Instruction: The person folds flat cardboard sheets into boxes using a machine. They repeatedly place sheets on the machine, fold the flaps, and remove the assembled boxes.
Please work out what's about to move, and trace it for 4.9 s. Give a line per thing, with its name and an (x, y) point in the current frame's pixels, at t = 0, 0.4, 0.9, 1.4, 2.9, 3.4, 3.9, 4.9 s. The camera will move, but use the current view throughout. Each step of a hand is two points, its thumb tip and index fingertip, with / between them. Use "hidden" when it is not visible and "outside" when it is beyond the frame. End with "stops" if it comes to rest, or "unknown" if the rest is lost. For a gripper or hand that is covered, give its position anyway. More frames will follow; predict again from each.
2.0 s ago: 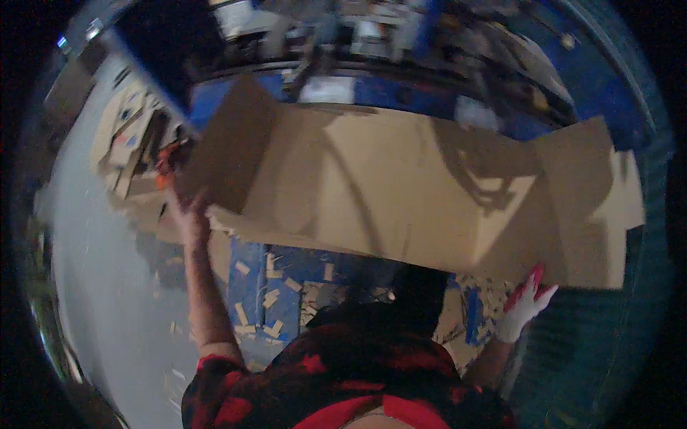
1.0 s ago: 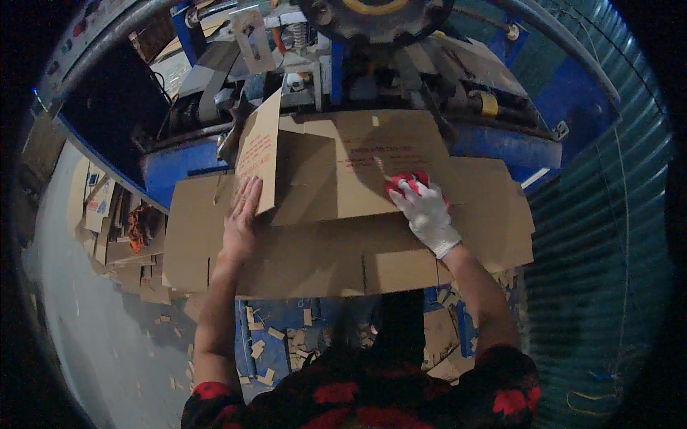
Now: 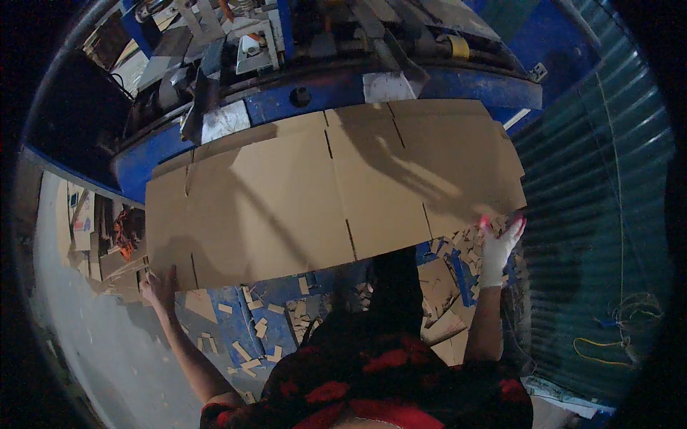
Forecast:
brown cardboard box blank: (336, 188) (334, 192) (333, 195) (296, 208) (333, 35) hidden hidden hidden
brown cardboard box blank: hidden hidden hidden (174, 235) (174, 235) (340, 189) (321, 188) (261, 198)
left hand: (171, 268)/(151, 268) (149, 266)/(134, 262) (161, 278)/(161, 266) (241, 273)/(244, 245) (220, 127)/(217, 107) (162, 251)/(146, 247) (166, 248)/(152, 239) (173, 234)/(179, 231)
right hand: (486, 216)/(506, 209) (485, 210)/(494, 204) (485, 220)/(501, 208) (401, 265)/(389, 242) (371, 88)/(361, 70) (511, 184)/(522, 182) (509, 174)/(510, 172) (515, 154)/(521, 146)

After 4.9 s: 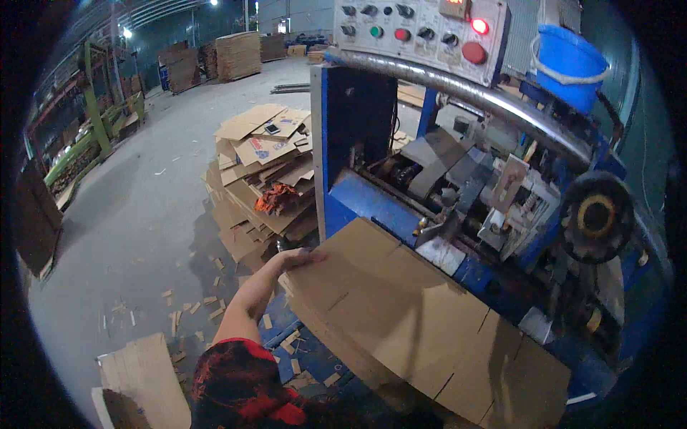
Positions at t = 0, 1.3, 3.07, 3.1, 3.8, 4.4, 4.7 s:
brown cardboard box blank: (419, 322) (438, 333) (446, 348) (450, 345) (450, 346) (442, 353) (461, 328)
left hand: (324, 258)/(325, 261) (372, 42)/(366, 29) (296, 250)/(284, 224) (295, 246)/(284, 222) (303, 256)/(311, 246) (310, 303)/(317, 281) (382, 314)/(411, 298)
right hand: (558, 421)/(567, 418) (421, 374)/(444, 360) (521, 417)/outside (522, 419)/(537, 428) (512, 428)/outside outside (481, 400)/(480, 382)

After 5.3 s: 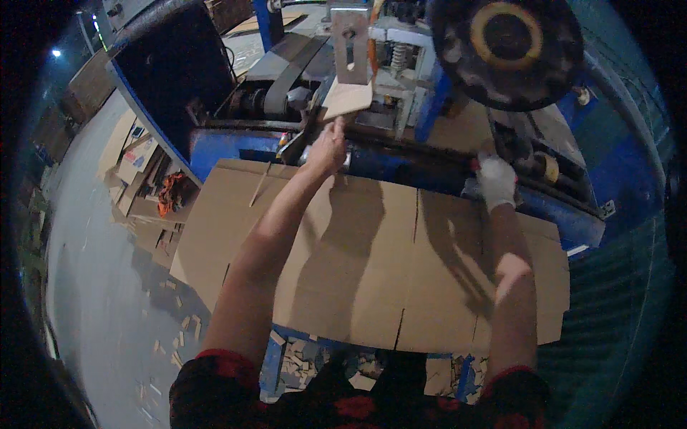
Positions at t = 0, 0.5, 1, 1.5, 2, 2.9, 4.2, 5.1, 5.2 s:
brown cardboard box blank: (376, 257) (364, 272) (383, 305) (393, 225) (402, 151) hidden hidden hidden hidden
brown cardboard box blank: hidden hidden hidden (372, 300) (372, 300) (382, 269) (405, 187) hidden hidden
left hand: (338, 147)/(335, 121) (198, 265)/(177, 250) (174, 298)/(159, 259) (280, 257)/(297, 228) (328, 156)/(336, 131) (197, 265)/(174, 246) (315, 204)/(327, 175) (196, 266)/(179, 250) (193, 265)/(174, 252)
right hand: (480, 171)/(480, 159) (492, 336)/(508, 315) (532, 369)/(544, 361) (456, 304)/(442, 275) (472, 187)/(458, 162) (522, 347)/(539, 342) (468, 250)/(454, 229) (505, 351)/(529, 340) (518, 354)/(537, 351)

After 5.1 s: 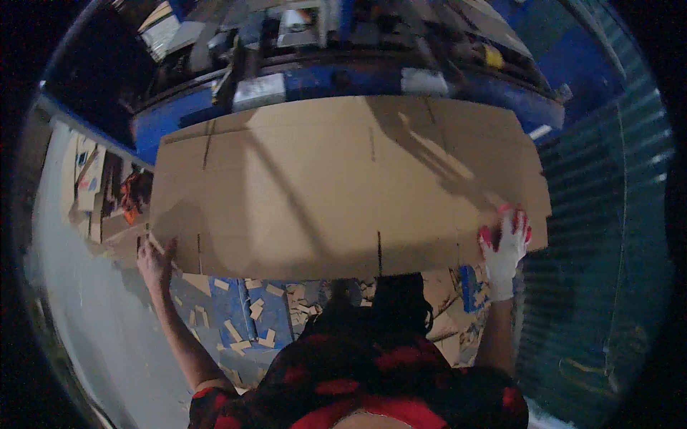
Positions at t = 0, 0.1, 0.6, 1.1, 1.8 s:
brown cardboard box blank: (349, 184) (355, 186) (344, 186) (348, 120) hidden
left hand: (171, 245)/(152, 238) (169, 245)/(148, 242) (188, 252)/(179, 231) (258, 168)/(253, 134) (205, 169)/(193, 155)
right hand: (495, 232)/(516, 217) (509, 234)/(528, 229) (457, 260)/(463, 234) (436, 164)/(410, 146) (463, 128)/(465, 106)

